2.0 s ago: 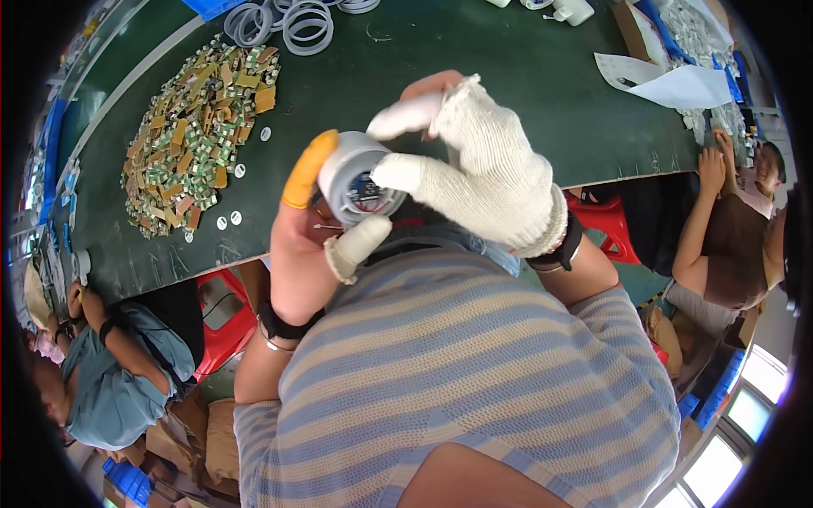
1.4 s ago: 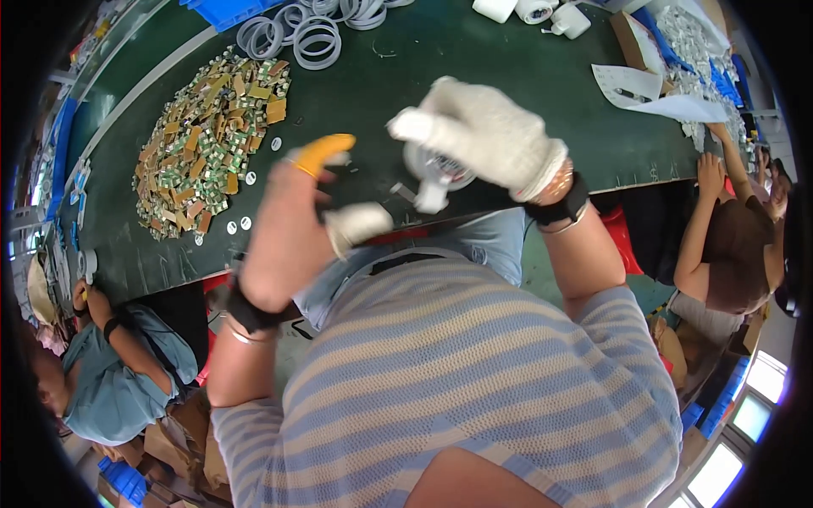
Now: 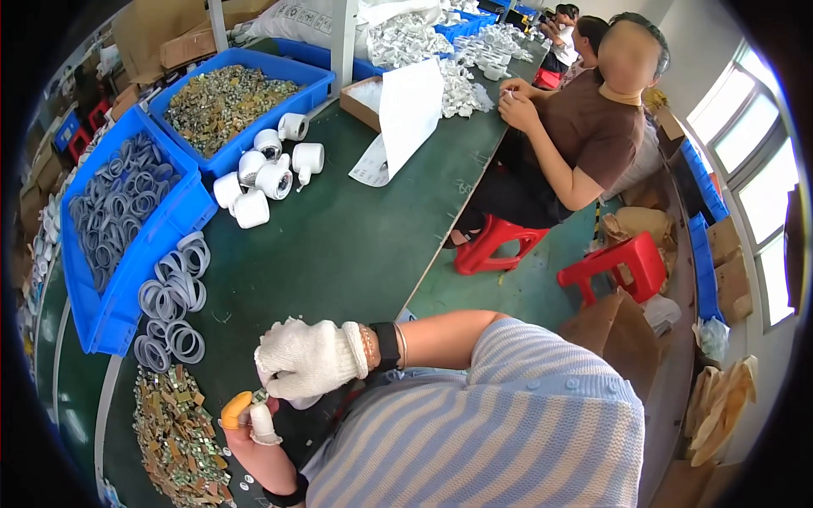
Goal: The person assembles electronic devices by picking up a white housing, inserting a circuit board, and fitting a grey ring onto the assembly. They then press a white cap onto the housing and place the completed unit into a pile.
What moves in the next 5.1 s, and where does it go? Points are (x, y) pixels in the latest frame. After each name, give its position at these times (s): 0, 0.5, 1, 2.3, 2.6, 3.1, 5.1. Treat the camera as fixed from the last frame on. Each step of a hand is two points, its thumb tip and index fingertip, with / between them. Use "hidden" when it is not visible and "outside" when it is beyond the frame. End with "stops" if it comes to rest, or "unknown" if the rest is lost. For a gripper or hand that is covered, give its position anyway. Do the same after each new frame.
white round housing: (300, 395) (321, 379) (345, 362) hidden hidden hidden (134, 501)
small green circuit board: (259, 396) (257, 407) (294, 387) (301, 393) (279, 397) hidden (140, 489)
white round housing: (252, 210) (252, 210) (252, 210) (252, 210) (252, 210) (252, 210) (267, 415)
left hand: (258, 405)/(247, 396) (255, 414)/(239, 399) (277, 411)/(259, 391) (293, 412)/(281, 406) (270, 426)/(261, 417) unknown
right hand: (281, 387)/(282, 386) (277, 398)/(285, 389) (284, 392)/(282, 386) (294, 402)/(298, 388) (288, 417)/(285, 406) (284, 386)/(277, 375) (185, 292)/(181, 275)

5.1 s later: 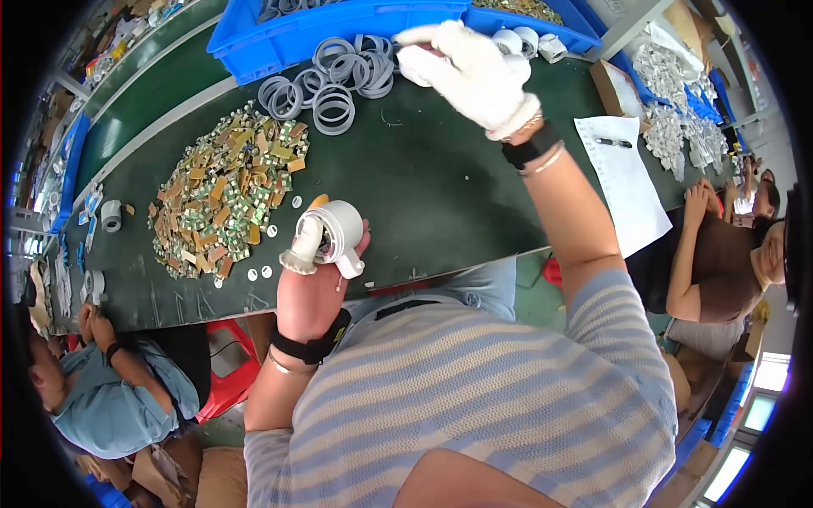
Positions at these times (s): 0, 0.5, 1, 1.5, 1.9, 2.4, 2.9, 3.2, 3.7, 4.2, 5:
white round housing: (334, 234) (326, 239) (365, 251) (348, 215) (360, 211) (361, 216) (369, 227) (395, 246) (455, 190) (451, 183) (451, 176)
grey plastic ring: (333, 105) (344, 114) (403, 183) (406, 189) (380, 226) (383, 236) (381, 234) (408, 246) (455, 189) (457, 179) hidden
left hand: (302, 223)/(325, 201) (311, 237)/(316, 209) (387, 275)/(370, 217) (346, 217)/(352, 185) (299, 228)/(354, 187) (399, 274)/(349, 190) (399, 268)/(352, 189) (416, 285)/(396, 214) (271, 190)/(260, 182) (277, 192)/(271, 184) (419, 293)/(367, 129)
right hand: (403, 65)/(402, 52) (352, 137)/(357, 125) (428, 224)/(411, 211) (434, 207)/(422, 191) (413, 226)/(393, 206) (414, 232)/(391, 212) (413, 212)/(402, 186) (377, 272)/(377, 214) (431, 165)/(443, 144) (448, 234)/(441, 218) (462, 179)/(466, 172)

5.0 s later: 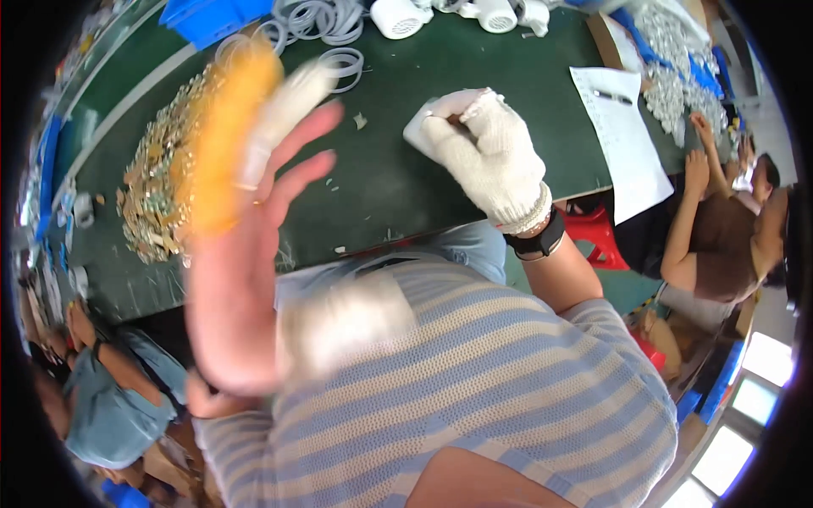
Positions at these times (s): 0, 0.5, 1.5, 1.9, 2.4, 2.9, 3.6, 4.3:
white round housing: (426, 130) (421, 155) (420, 157) (412, 150) (419, 148) (425, 148) (407, 163) (411, 154)
right hand: (435, 129)/(438, 122) (432, 140)/(436, 138) (424, 139)/(427, 153) (419, 134)/(435, 138) (414, 151)/(429, 153) (411, 159)/(415, 158) (413, 163)/(411, 158) (399, 171)/(407, 170)

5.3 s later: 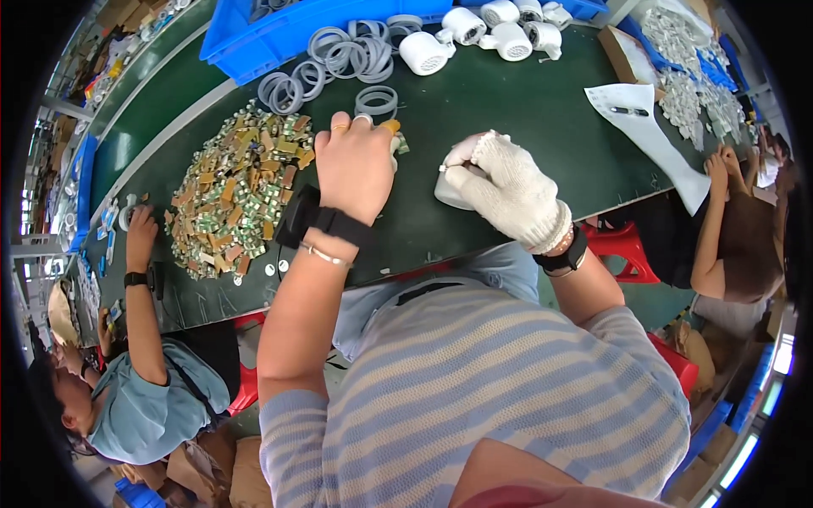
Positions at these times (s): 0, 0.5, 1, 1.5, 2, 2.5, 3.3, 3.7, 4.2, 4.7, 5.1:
white round housing: (455, 185) (449, 190) (457, 195) (455, 221) (435, 209) (438, 220) (123, 204) stops
small green circuit board: (401, 144) (408, 158) (415, 173) (416, 219) (418, 222) (394, 229) hidden hidden hidden hidden hidden
white round housing: hidden hidden hidden hidden (420, 84) (420, 84) (395, 99) (345, 236) (330, 241) (330, 241) (323, 242)
bunch of grey rings: (325, 63) (325, 63) (325, 63) (325, 63) (325, 63) (325, 63) (325, 63) (325, 63) (321, 61) (357, 74) (368, 72)
left hand: (380, 149)/(380, 139) (394, 154)/(383, 143) (405, 184)/(399, 168) (409, 237)/(404, 212) (412, 235)/(408, 218) (378, 244)/(374, 224) (256, 231)/(236, 197) (305, 229)/(336, 204) (344, 249)/(303, 214) (343, 249)/(309, 212) (329, 252)/(298, 211)
right hand: (457, 176)/(454, 169) (461, 177)/(459, 168) (453, 192)/(453, 188) (444, 214)/(445, 210) (439, 231)/(440, 218) (420, 239)/(412, 212) (380, 119)/(395, 95) (332, 146)/(334, 124) (305, 92)/(298, 84) (342, 65)/(336, 66) (408, 51)/(398, 46)

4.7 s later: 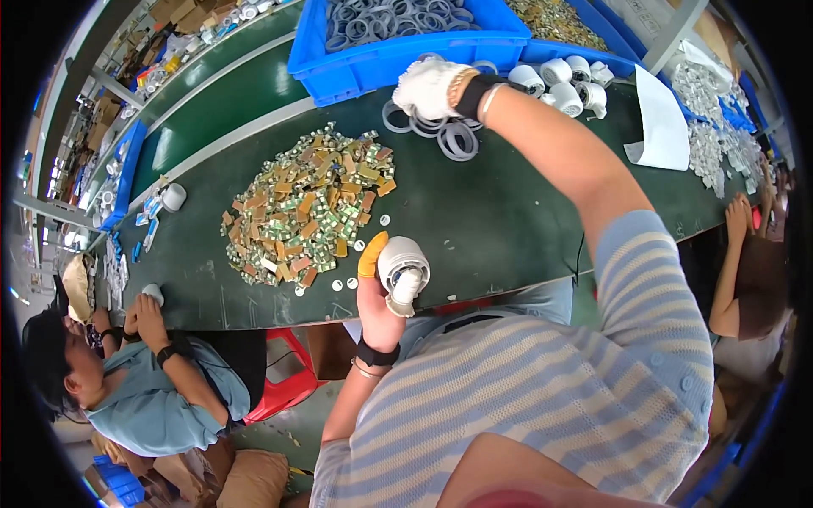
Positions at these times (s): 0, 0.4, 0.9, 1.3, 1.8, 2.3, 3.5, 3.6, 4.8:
white round housing: (403, 265) (400, 265) (392, 265) (455, 275) (461, 288) (446, 259) (436, 245) (435, 246) (528, 205)
grey plastic ring: hidden hidden (504, 135) (502, 208) (501, 282) (468, 219) (447, 262) (447, 262) (525, 200)
bunch of grey rings: (429, 117) (448, 118) stops
left hand: (413, 274)/(381, 237) (404, 275)/(372, 235) (394, 273)/(362, 241) (468, 297)/(435, 239) (443, 314)/(472, 280) (457, 269)/(442, 223) (470, 293)/(408, 221) (471, 293)/(408, 221) (324, 247)/(320, 228)
right hand: (418, 106)/(412, 106) (483, 103)/(473, 97) (505, 158)/(510, 149) (543, 192)/(514, 199) (487, 234)/(496, 265) (483, 251)/(474, 228) (474, 267)/(471, 245) (474, 267)/(471, 246) (527, 231)/(529, 218)

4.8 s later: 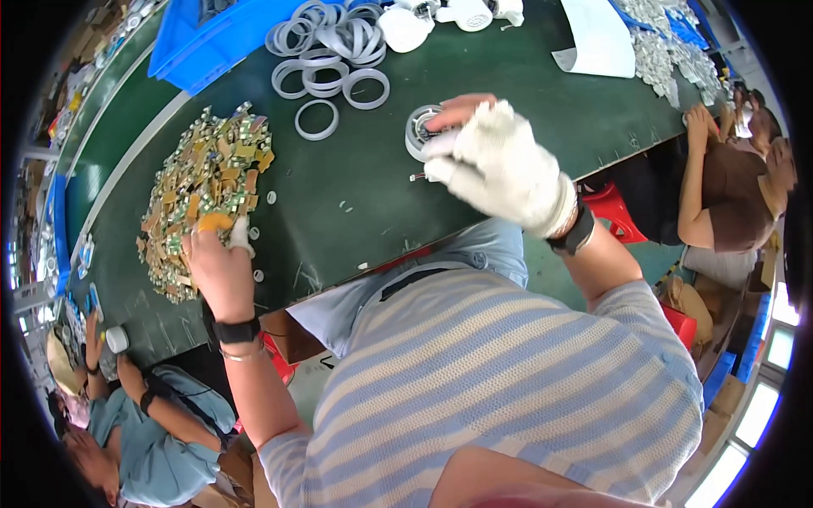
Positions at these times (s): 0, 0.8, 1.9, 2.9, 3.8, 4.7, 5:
white round housing: (432, 137) (407, 200) (401, 205) (199, 278) (105, 233) stops
white round housing: hidden hidden (439, 51) (439, 51) (298, 208) (351, 230) (344, 224)
grey plastic ring: (366, 88) (366, 88) (366, 88) (366, 88) (370, 84) (381, 199) (387, 173)
left hand: (229, 239)/(220, 221) (353, 235)/(342, 210) (369, 247)/(363, 220) (137, 298)/(129, 279) (291, 228)/(292, 191) (363, 261)/(367, 213) (361, 253)/(340, 192)
right hand: (439, 169)/(439, 154) (388, 218)/(388, 209) (393, 230)/(395, 216) (441, 102)/(431, 81) (363, 122)/(370, 94) (427, 228)/(411, 196) (419, 210)/(411, 196)

